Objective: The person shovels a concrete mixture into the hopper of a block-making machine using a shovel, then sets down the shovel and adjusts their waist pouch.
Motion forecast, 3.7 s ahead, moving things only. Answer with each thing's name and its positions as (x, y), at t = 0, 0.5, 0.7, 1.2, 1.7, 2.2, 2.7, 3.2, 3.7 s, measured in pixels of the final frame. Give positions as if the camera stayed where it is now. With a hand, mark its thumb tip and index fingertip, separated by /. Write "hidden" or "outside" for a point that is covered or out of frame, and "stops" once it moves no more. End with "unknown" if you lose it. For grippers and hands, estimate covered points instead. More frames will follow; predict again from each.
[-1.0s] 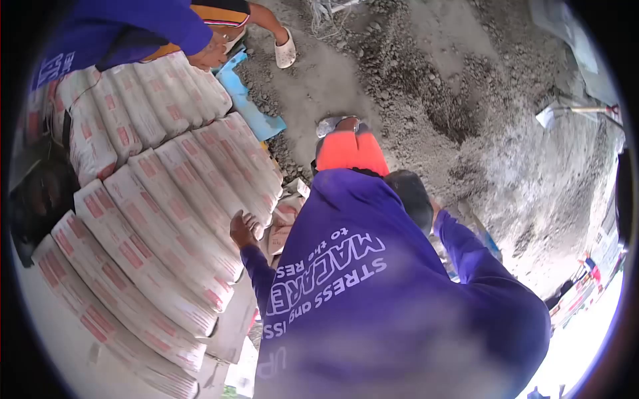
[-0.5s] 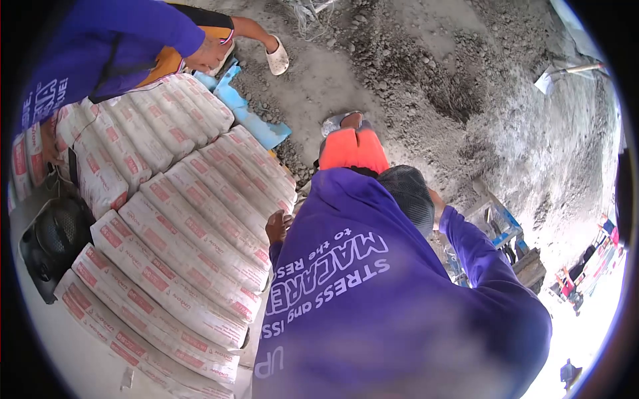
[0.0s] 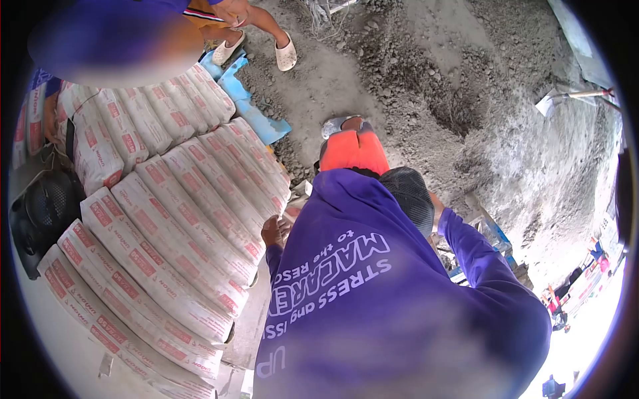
left hand: (275, 216)/(276, 214) (306, 218)/(308, 216) (312, 228)/(317, 224) (307, 246)/(304, 240) (287, 228)/(285, 222) (289, 270)/(293, 264) (303, 267)/(304, 262) (281, 267)/(279, 260) (298, 292)/(303, 291)
right hand: (416, 186)/(404, 190) (423, 179)/(411, 181) (422, 161)/(409, 165) (331, 126)/(338, 149) (325, 144)/(340, 156) (338, 147)/(348, 159) (329, 134)/(337, 167) (322, 130)/(328, 150) (285, 155)/(320, 177)

